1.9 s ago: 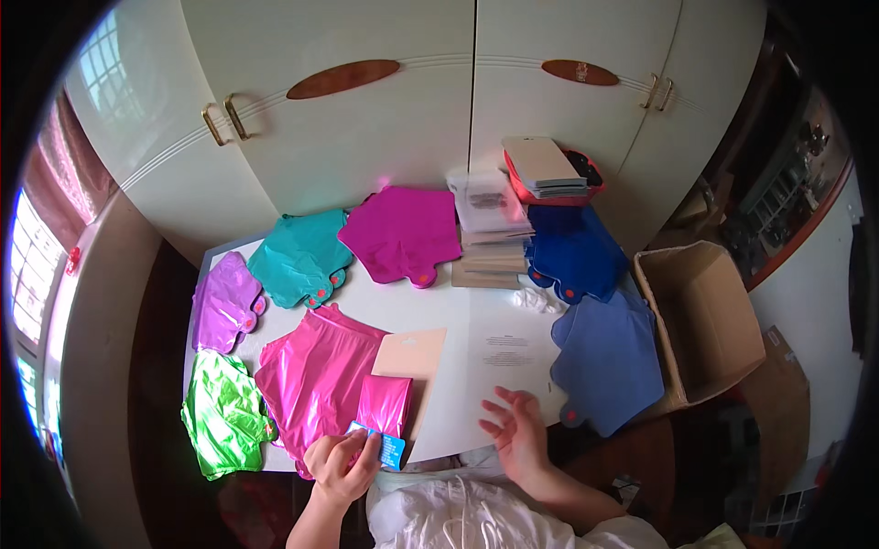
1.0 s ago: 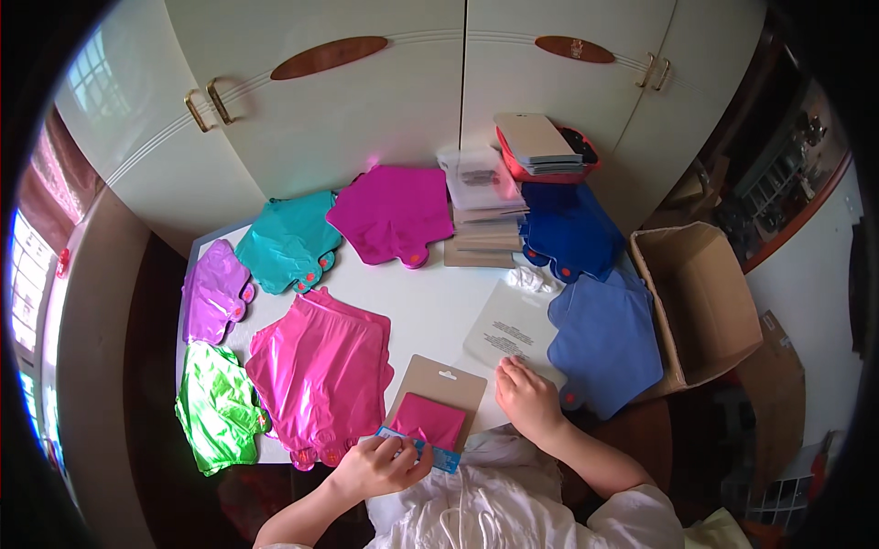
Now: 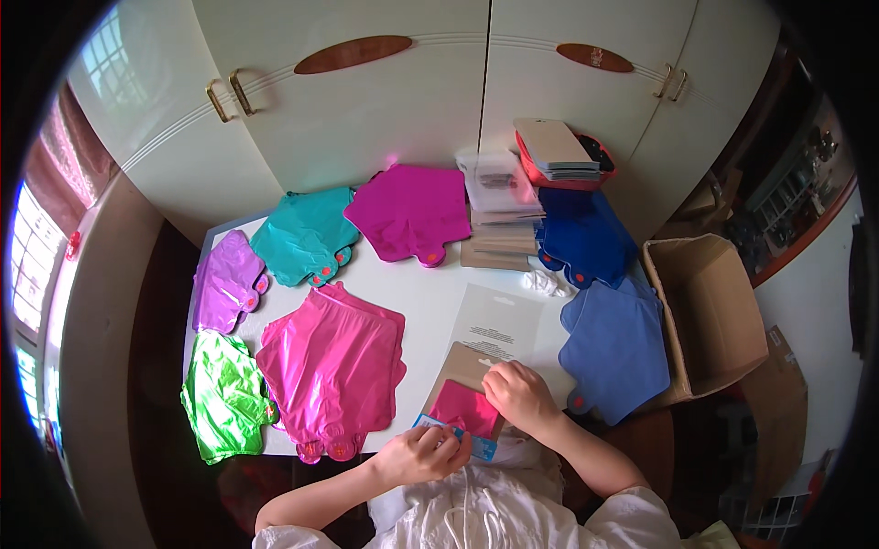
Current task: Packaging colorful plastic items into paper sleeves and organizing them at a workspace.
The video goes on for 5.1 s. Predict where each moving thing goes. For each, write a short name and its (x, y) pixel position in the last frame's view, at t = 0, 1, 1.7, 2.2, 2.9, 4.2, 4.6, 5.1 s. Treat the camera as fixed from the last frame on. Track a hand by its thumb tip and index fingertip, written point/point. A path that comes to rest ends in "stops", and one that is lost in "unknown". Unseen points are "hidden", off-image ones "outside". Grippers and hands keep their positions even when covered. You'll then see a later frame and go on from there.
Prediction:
brown backing card with folded pink balloon and blue label: (467, 397) (482, 352) (475, 334) stops
clear plastic sleeve with printed text: (492, 343) (484, 327) (474, 321) (471, 325) (468, 326) (476, 334) stops
left hand: (442, 443)/(462, 439) (465, 411)/(483, 392) (472, 403)/(490, 380) (455, 397)/(455, 388) (442, 385)/(447, 385) (445, 381)/(449, 381) (448, 376)/(447, 380) (439, 379)/(446, 379)
right hand: (489, 384)/(495, 384) (520, 401)/(499, 379) (507, 384)/(501, 379) (502, 384)/(497, 382) (505, 385)/(500, 383) (509, 391)/(514, 397) (507, 394)/(501, 386) (503, 391)/(499, 390)

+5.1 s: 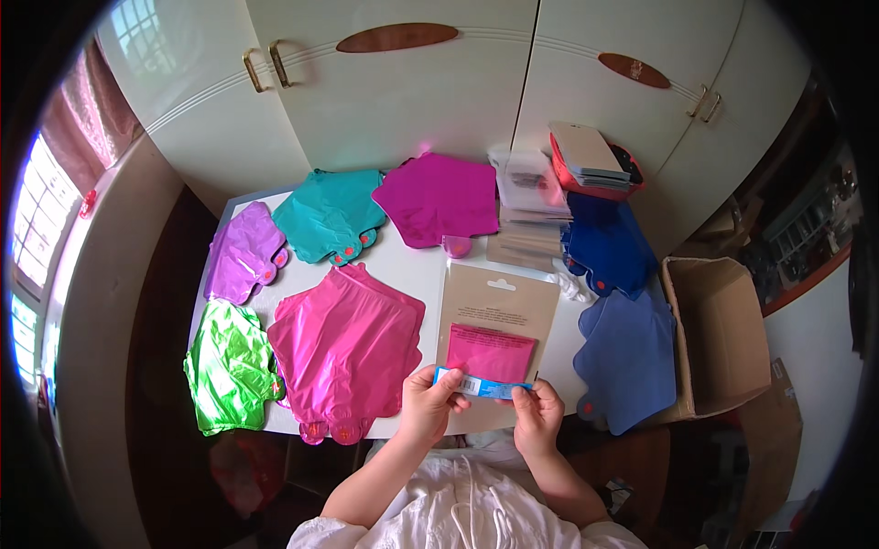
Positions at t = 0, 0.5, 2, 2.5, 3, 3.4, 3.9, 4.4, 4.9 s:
brown backing card with folded pink balloon and blue label: (493, 334) (484, 338) (492, 342) (475, 337) (470, 327) (486, 327) (471, 387) (467, 402) (463, 401)
clear plastic sleeve with printed text: (494, 324) (484, 331) (492, 338) (476, 334) (470, 325) (486, 327) (471, 387) (467, 402) (463, 401)
left hand: (455, 370)/(460, 372) (472, 381)/(463, 371) (475, 396)/(476, 392) (465, 391)/(466, 386) (461, 382)/(459, 380) (456, 384)/(456, 373) (415, 412)/(417, 401) (411, 411)/(417, 393) (407, 408)/(408, 402)
right hand: (516, 389)/(513, 387) (511, 385)/(509, 382) (494, 381)/(515, 371) (522, 372)/(508, 380) (507, 382)/(506, 383) (494, 393)/(495, 390) (537, 376)/(527, 379) (550, 404)/(539, 406) (534, 411)/(527, 409)

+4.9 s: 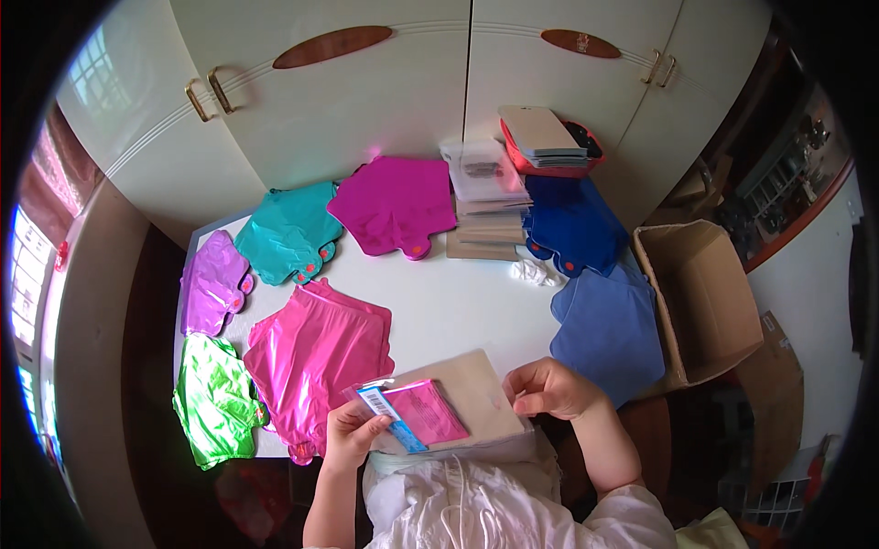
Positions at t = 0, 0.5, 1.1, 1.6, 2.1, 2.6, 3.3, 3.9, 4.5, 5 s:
brown backing card with folded pink balloon and blue label: (439, 405) (440, 411) (428, 384) (430, 379) (428, 391) (427, 390) (434, 408) (438, 370) (449, 350) (454, 344)
clear plastic sleeve with printed text: (439, 405) (440, 411) (428, 384) (430, 379) (428, 391) (427, 390) (434, 408) (438, 370) (449, 353) (454, 347)
left hand: (387, 419)/(387, 412) (387, 415)/(389, 410) (376, 410)/(376, 407) (377, 406)/(378, 404) (379, 409)/(379, 409) (377, 413)/(374, 413) (384, 417)/(383, 412) (390, 405)/(374, 401) (416, 404)/(423, 391) (431, 398)/(440, 381)
right hand: (512, 408)/(506, 406) (506, 422)/(512, 416) (535, 280)/(533, 265) (507, 334)/(500, 333) (505, 381)/(496, 381) (491, 393)/(492, 388) (514, 424)/(501, 409) (491, 357)/(486, 338) (469, 332)/(467, 324) (481, 279)/(475, 271)

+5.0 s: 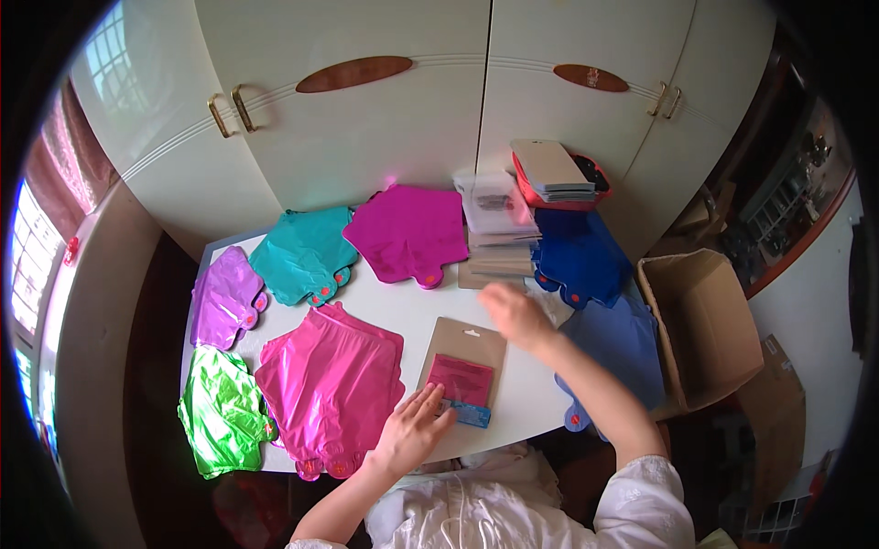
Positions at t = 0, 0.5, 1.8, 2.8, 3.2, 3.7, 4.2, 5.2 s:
thin translucent straw: hidden hidden (486, 440) (493, 385) (488, 365) stops
left hand: (439, 421)/(448, 406) (458, 421)/(454, 407) (451, 421)/(451, 408) (448, 427)/(451, 413) (446, 427)/(451, 414) (451, 430)/(456, 414) (503, 435)/(504, 426) (493, 442)/(500, 428)
right hand: (490, 309)/(484, 302) (496, 261)/(492, 259) (504, 485)/(500, 476) (502, 437)/(497, 417) (501, 415)/(492, 391) (503, 410)/(493, 392) (512, 406)/(496, 393) (510, 405)/(494, 392)

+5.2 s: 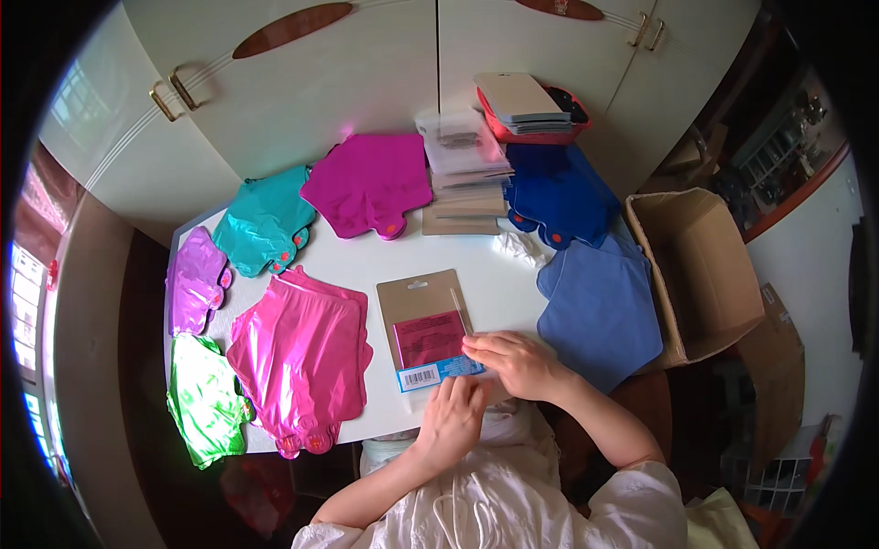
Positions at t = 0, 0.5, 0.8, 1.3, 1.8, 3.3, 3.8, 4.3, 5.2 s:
brown backing card with folded pink balloon and blue label: (427, 329) (428, 329) (427, 330) (429, 328) (429, 347) (429, 340) (431, 325) (414, 352) (395, 407)
clear plastic sleeve with printed text: (427, 334) (428, 333) (427, 334) (429, 333) (429, 351) (429, 341) (431, 325) (414, 352) (395, 407)
left hand: (475, 403)/(481, 388) (482, 393)/(478, 387) (482, 391)/(476, 387) (477, 401)/(475, 397) (325, 417)/(325, 416) (415, 399)/(388, 390) (406, 381)/(384, 383) (408, 420)/(378, 415) (393, 463)/(393, 452)
right hand: (490, 362)/(472, 348) (492, 364)/(471, 350) (492, 365)/(471, 350) (491, 367)/(471, 351) (491, 411)/(474, 366) (472, 383)/(472, 356) (466, 376)/(484, 341) (470, 400)/(464, 404) (477, 439)/(470, 443)

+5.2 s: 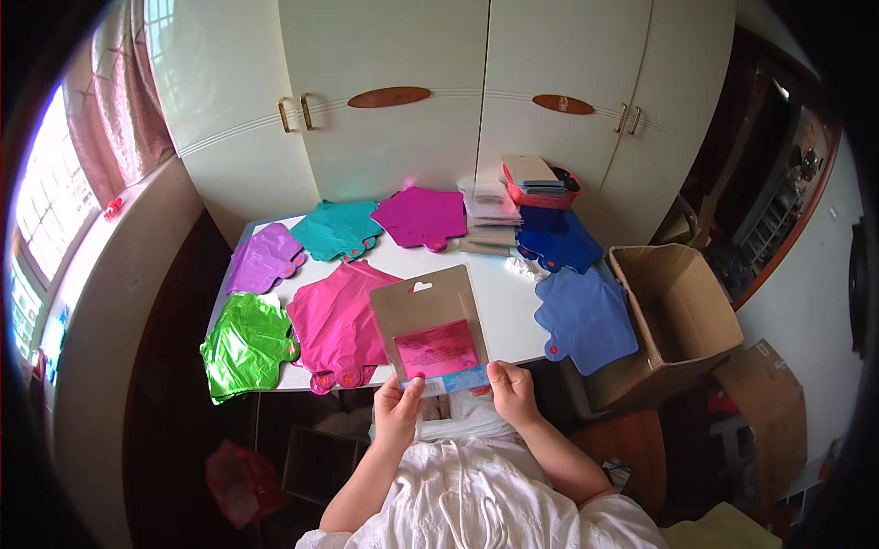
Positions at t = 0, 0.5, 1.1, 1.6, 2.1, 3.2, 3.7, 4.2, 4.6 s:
brown backing card with folded pink balloon and blue label: (431, 332) (436, 335) (455, 356) (452, 335) (672, 290) hidden hidden hidden hidden
clear plastic sleeve with printed text: (431, 332) (436, 335) (455, 356) (452, 335) (672, 290) hidden hidden hidden hidden
pink star-shaped foil balloon: (338, 323) (338, 323) (338, 323) (338, 323) (338, 323) (338, 323) (338, 323) (355, 313) (351, 316)
left hand: (421, 379)/(422, 371) (413, 372)/(422, 368) (420, 346)/(426, 342) (407, 304)/(426, 309) (408, 331)/(423, 334) (307, 431)/(308, 434) (324, 480)/(328, 480) (285, 443)/(288, 446) (256, 442)/(259, 444)
right hand: (487, 366)/(480, 382) (476, 378)/(470, 368) (474, 344)/(471, 341) (466, 337)/(460, 334) (680, 292)/(688, 285) (669, 305)/(666, 305) (392, 351)/(378, 336) (329, 368)/(328, 358) (324, 360)/(332, 358)

